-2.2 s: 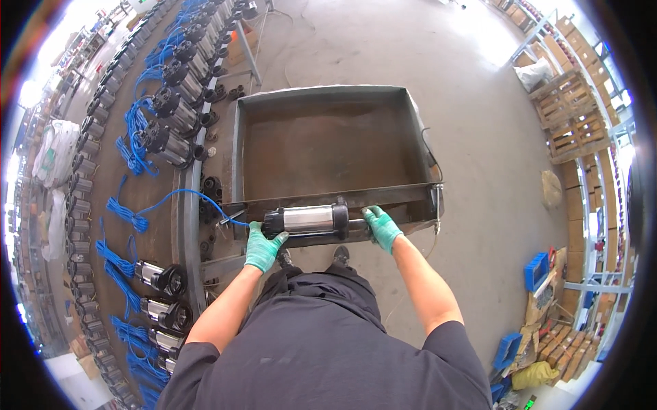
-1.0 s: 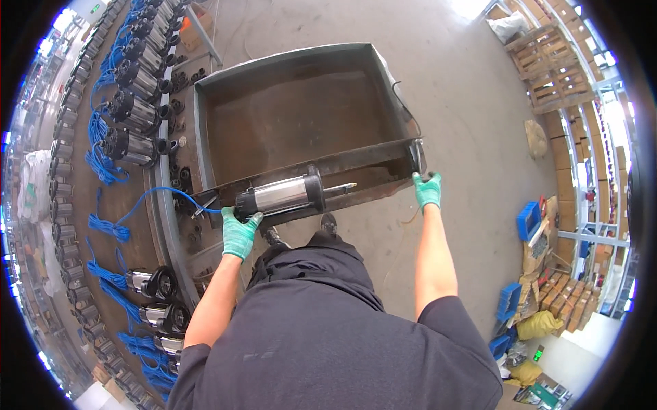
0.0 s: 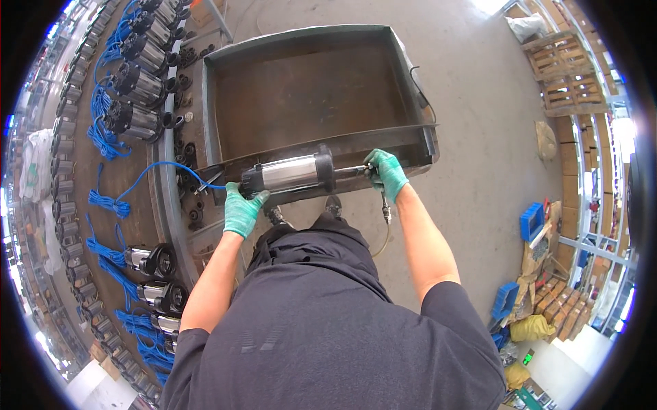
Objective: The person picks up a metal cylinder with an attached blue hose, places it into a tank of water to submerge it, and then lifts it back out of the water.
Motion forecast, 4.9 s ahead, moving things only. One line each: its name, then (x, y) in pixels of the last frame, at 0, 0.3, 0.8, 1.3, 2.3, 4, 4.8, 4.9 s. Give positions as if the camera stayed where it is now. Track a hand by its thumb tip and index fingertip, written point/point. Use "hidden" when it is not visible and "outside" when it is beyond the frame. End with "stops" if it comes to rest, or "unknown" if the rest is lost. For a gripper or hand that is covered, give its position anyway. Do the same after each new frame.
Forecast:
metal air gun with thin hose: (377, 179) (374, 179) (377, 179) (433, 145) (426, 146) stops
metal T-handle socket wrench: (208, 183) (208, 183) (208, 183) (208, 183) (202, 184) (232, 188) (228, 187) (234, 186)
left hand: (267, 193)/(245, 184) (268, 193)/(246, 185) (269, 193)/(246, 184) (273, 192)/(249, 184) (202, 172)/(198, 166) (226, 179)/(233, 188) (230, 186)/(237, 179) (235, 191)/(237, 180)
right hand: (373, 159)/(366, 161) (371, 160)/(366, 161) (372, 162)/(369, 161) (429, 131)/(435, 131) (316, 148)/(317, 141) stops

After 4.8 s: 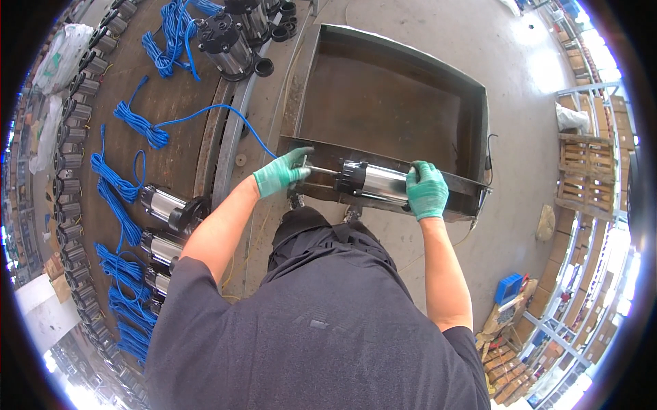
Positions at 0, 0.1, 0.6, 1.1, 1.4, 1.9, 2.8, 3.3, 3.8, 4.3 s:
left hand: (310, 166)/(316, 160) (306, 171)/(310, 160) (307, 174)/(312, 157) (311, 160)/(315, 156) (304, 169)/(303, 170) (306, 174)/(298, 164) (309, 155)/(305, 172) (304, 178)/(298, 172) (308, 170)/(304, 174) (303, 166)/(299, 156)

